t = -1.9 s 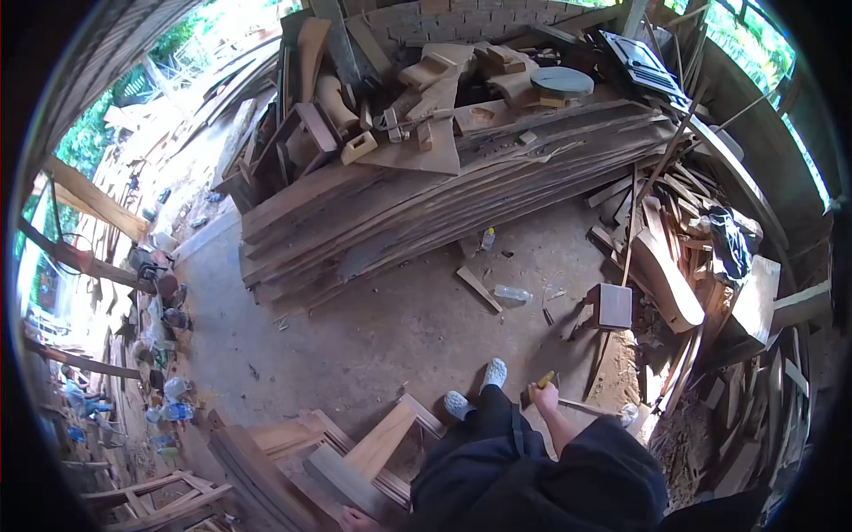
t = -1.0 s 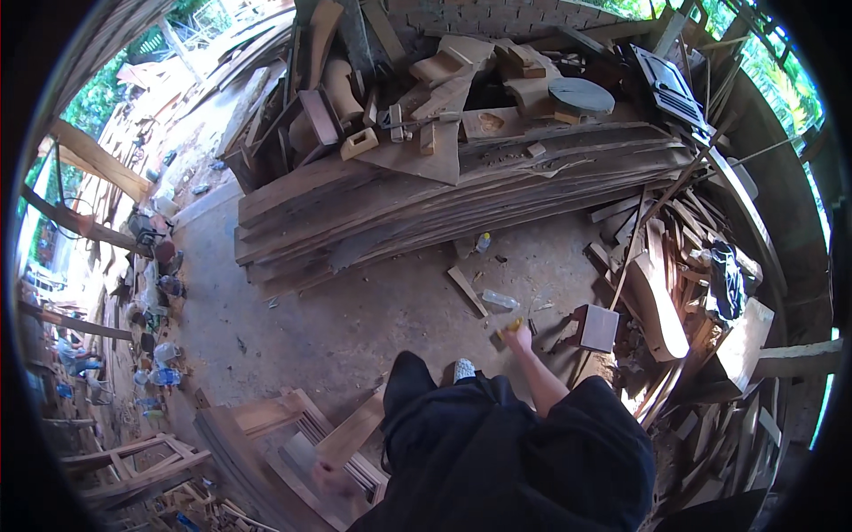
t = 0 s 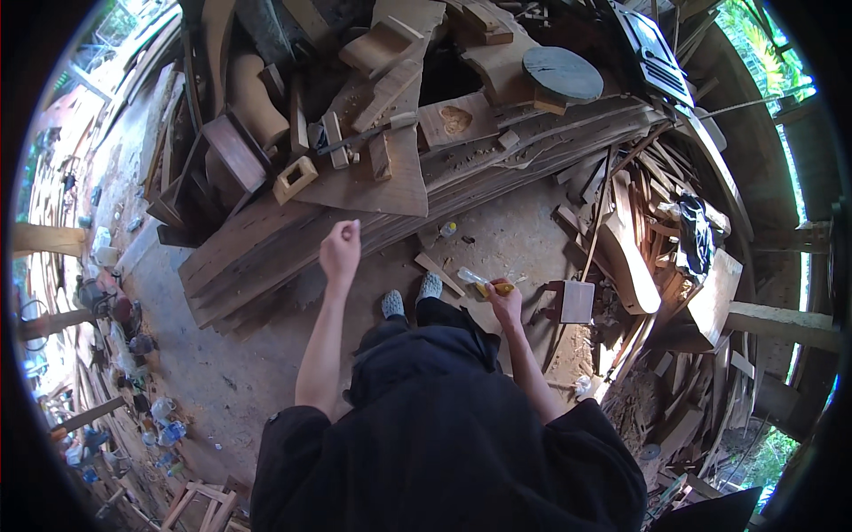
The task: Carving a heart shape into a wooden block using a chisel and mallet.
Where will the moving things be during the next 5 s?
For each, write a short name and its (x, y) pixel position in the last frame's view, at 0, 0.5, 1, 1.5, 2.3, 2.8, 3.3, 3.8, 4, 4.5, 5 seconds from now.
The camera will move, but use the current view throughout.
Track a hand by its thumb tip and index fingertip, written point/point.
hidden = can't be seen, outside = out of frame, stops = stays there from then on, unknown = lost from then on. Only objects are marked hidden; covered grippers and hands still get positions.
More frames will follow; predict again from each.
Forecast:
yellow-handled paintbrush: (490, 286) (489, 217) (415, 133) (425, 180) (459, 228) (454, 201) (434, 166) (392, 152) (417, 188) (411, 151) (369, 134)
small brown wood block: (381, 157) (379, 156) (369, 183) (365, 176) (351, 94) (356, 101) stops
long metal file with wooden handle: (365, 136) (365, 136) (365, 136) (365, 136) (365, 136) (368, 141) (371, 120) (287, 175) (294, 175) (337, 177) (319, 181)
left hand: (356, 222)/(350, 226) (394, 170)/(370, 171) (371, 197)/(356, 196) (366, 195)/(351, 186) (351, 111)/(337, 103) (399, 142)/(389, 131) (384, 122)/(378, 117) (289, 154)/(289, 166) (298, 164)/(300, 175) (351, 151)/(328, 153) (330, 150)/(322, 170)
right hand: (488, 284)/(491, 285) (490, 214)/(491, 215) (409, 135)/(413, 134) (416, 179)/(422, 177) (457, 224)/(464, 224) (448, 196)/(454, 197) (426, 155)/(431, 159) (389, 153)/(394, 152) (409, 180)/(413, 180) (400, 145)/(407, 149) (363, 124)/(370, 129)

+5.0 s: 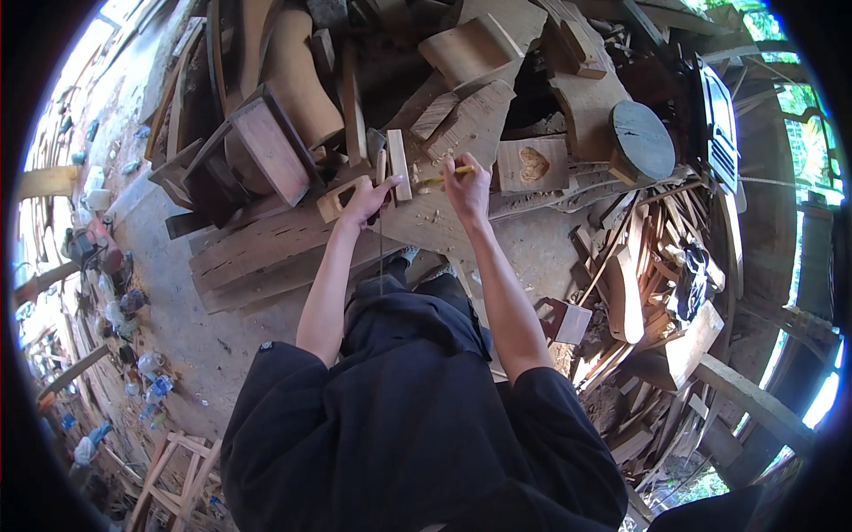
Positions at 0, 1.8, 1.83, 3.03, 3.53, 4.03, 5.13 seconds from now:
yellow-handled paintbrush: (449, 174) (428, 178) (427, 179) (416, 211) (454, 179) (471, 173) (449, 195)
long metal file with wooden handle: (381, 213) (324, 278) (323, 278) (327, 275) (329, 270) (327, 271) (323, 275)
narrow pale wood block: (399, 165) (319, 224) (319, 224) (323, 220) (326, 216) (324, 219) (322, 226)
left hand: (397, 177)/(384, 196) (322, 228)/(319, 249) (322, 228)/(319, 249) (327, 226)/(322, 246) (329, 222)/(324, 242) (328, 224)/(322, 244) (325, 230)/(321, 250)
right hand: (445, 161)/(450, 167) (422, 172)/(428, 174) (420, 173)/(426, 175) (406, 199)/(413, 199) (448, 174)/(454, 180) (473, 158)/(471, 167) (467, 165)/(460, 179)

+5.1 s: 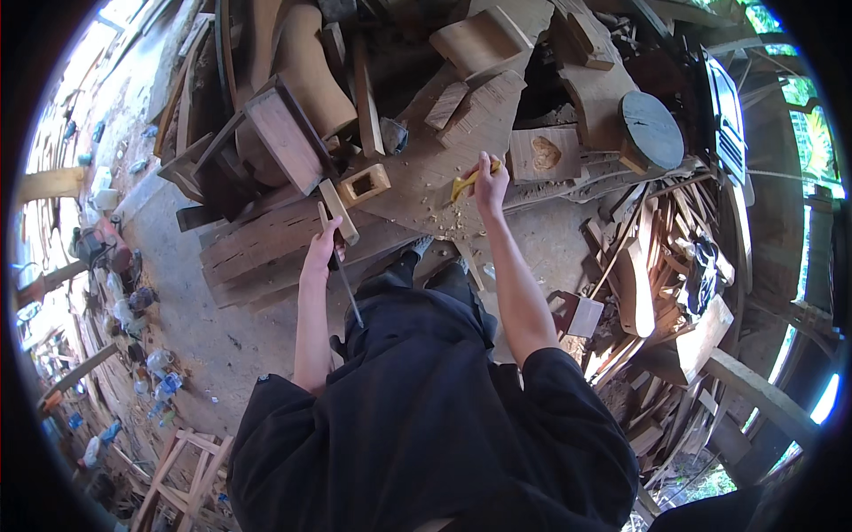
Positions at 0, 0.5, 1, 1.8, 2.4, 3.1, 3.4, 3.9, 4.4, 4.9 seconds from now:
yellow-handled paintbrush: (466, 182) (437, 177) (421, 154) (447, 211) (410, 113) (501, 236) (482, 160) (458, 214) (443, 228) (508, 291)
long metal file with wooden handle: (338, 262) (349, 249) (382, 227) (397, 222) (374, 251) (368, 244) (373, 235) (372, 284) (377, 317) (426, 242)
narrow pale wood block: (338, 211) (349, 190) (368, 178) (365, 185) (337, 220) (336, 206) (349, 192) (352, 250) (362, 298) (418, 208)
dark sandpaper piece: (393, 136) (393, 136) (398, 147) (396, 194) (367, 232) (366, 220) (379, 213) (382, 273) (391, 318) (449, 237)
small black tool: hidden hidden hidden (372, 234) (351, 267) (342, 255) (345, 243) (349, 298) (359, 335) (408, 249)
left hand: (340, 216)/(336, 236) (350, 201)/(353, 216) (368, 190)/(379, 193) (351, 195)/(375, 197) (326, 231)/(349, 233) (326, 217)/(341, 216) (339, 201)/(356, 207) (341, 254)/(359, 262) (351, 297)/(366, 303) (414, 205)/(419, 219)
right hand: (485, 153)/(477, 167) (431, 133)/(439, 152) (412, 158)/(419, 158) (428, 202)/(434, 207) (405, 114)/(411, 112) (491, 227)/(498, 231) (481, 151)/(487, 157) (455, 197)/(461, 200) (444, 227)/(446, 224) (508, 286)/(510, 292)

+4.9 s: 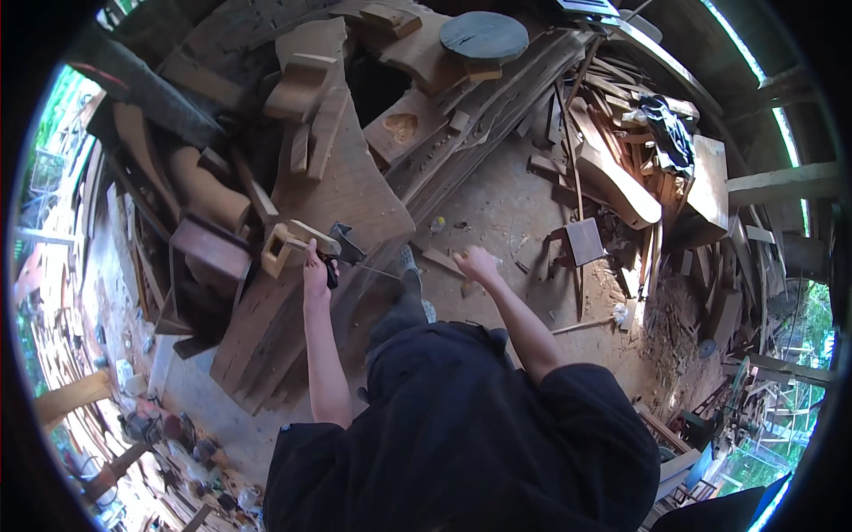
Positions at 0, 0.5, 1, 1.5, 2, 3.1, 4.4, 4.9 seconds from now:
yellow-handled paintbrush: (461, 259) (459, 214) (458, 162) (424, 114) (384, 197) (339, 188) (359, 177) (359, 177)
long metal file with wooden handle: (346, 261) (337, 220) (337, 221) (333, 213) stops
narrow pale wood block: (314, 237) (308, 201) stops
dark sandpaper piece: (346, 242) (332, 214) hidden hidden hidden hidden hidden hidden
thick light wood block: (387, 17) (387, 17) (387, 17) (387, 17) (382, 18) (444, 14) (342, 174) (313, 174)
small black tool: (332, 274) (357, 243) (384, 211) (412, 180) (418, 228) (405, 185) hidden hidden
left hand: (311, 237)/(327, 246) (312, 198)/(328, 213) (324, 207)/(303, 218) (406, 157)/(405, 158) (386, 221)/(380, 224) (371, 172)/(370, 176) (331, 174)/(336, 184) (316, 168)/(297, 189)
right hand: (455, 255)/(465, 259) (509, 288)/(516, 296) (462, 145)/(466, 158) (419, 98)/(423, 110) (383, 30)/(395, 14) (460, 20)/(445, 32) (450, 95)/(447, 105) (457, 92)/(457, 101)

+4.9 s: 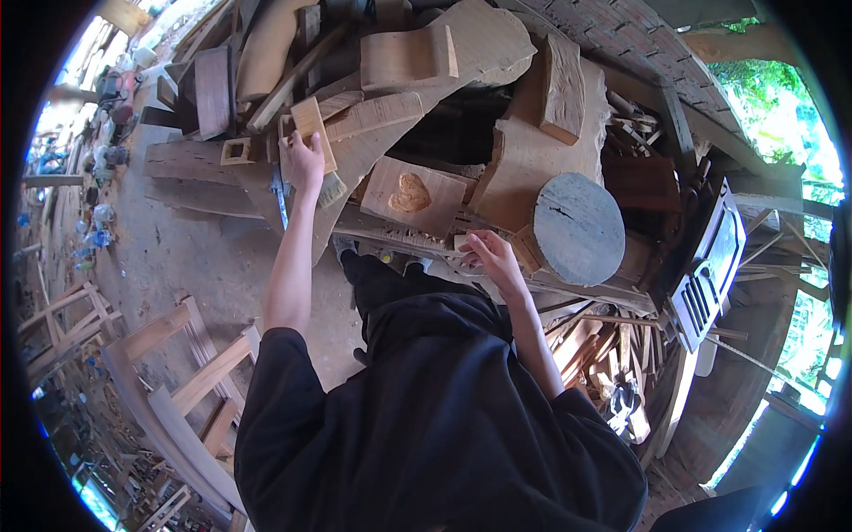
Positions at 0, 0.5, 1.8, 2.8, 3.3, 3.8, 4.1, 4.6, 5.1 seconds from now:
wood block with carved heart: (411, 196) (411, 196) (443, 187) (468, 245) (385, 327) (350, 379) (340, 445) (314, 482) (310, 522)
small black tool: hidden hidden hidden (405, 219) (293, 267) hidden hidden hidden hidden
left hand: (319, 134)/(294, 129) (380, 216)/(375, 226) (423, 225)/(418, 225) (437, 223)/(436, 211) (326, 237)/(314, 256) (327, 358)/(340, 336) (314, 448)/(310, 439) (300, 500)/(299, 491) (310, 519)/(306, 510)
right hand: (472, 237)/(467, 238) (470, 230)/(463, 234) (442, 251)/(447, 211) (476, 267)/(470, 254) (382, 344)/(385, 331) (360, 428)/(351, 390) (331, 434)/(329, 408) (300, 455)/(300, 441) (263, 423)/(258, 416)

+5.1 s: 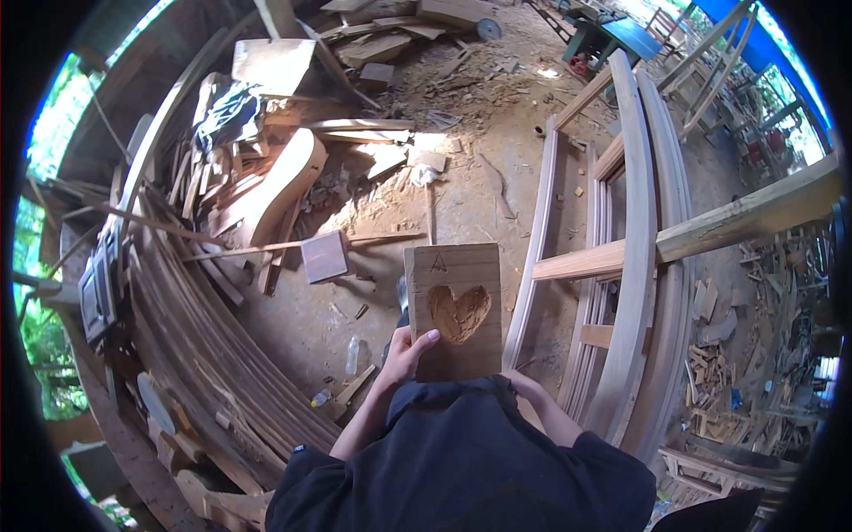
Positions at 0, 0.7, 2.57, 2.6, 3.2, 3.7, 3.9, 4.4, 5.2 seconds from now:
wood block with carved heart: (455, 311) (461, 125) (558, 12) (558, 11) (578, 9) (605, 25) (617, 29) (630, 30) (668, 75)
left hand: (434, 332)/(442, 336) (439, 127)/(444, 139) (549, 7)/(550, 15) (550, 6)/(551, 14) (572, 2)/(573, 9) (599, 17)/(597, 23) (611, 22)/(608, 27) (626, 22)/(621, 28) (667, 60)/(663, 65)
right hand: (493, 375)/(493, 385) (503, 256)/(498, 245) unknown

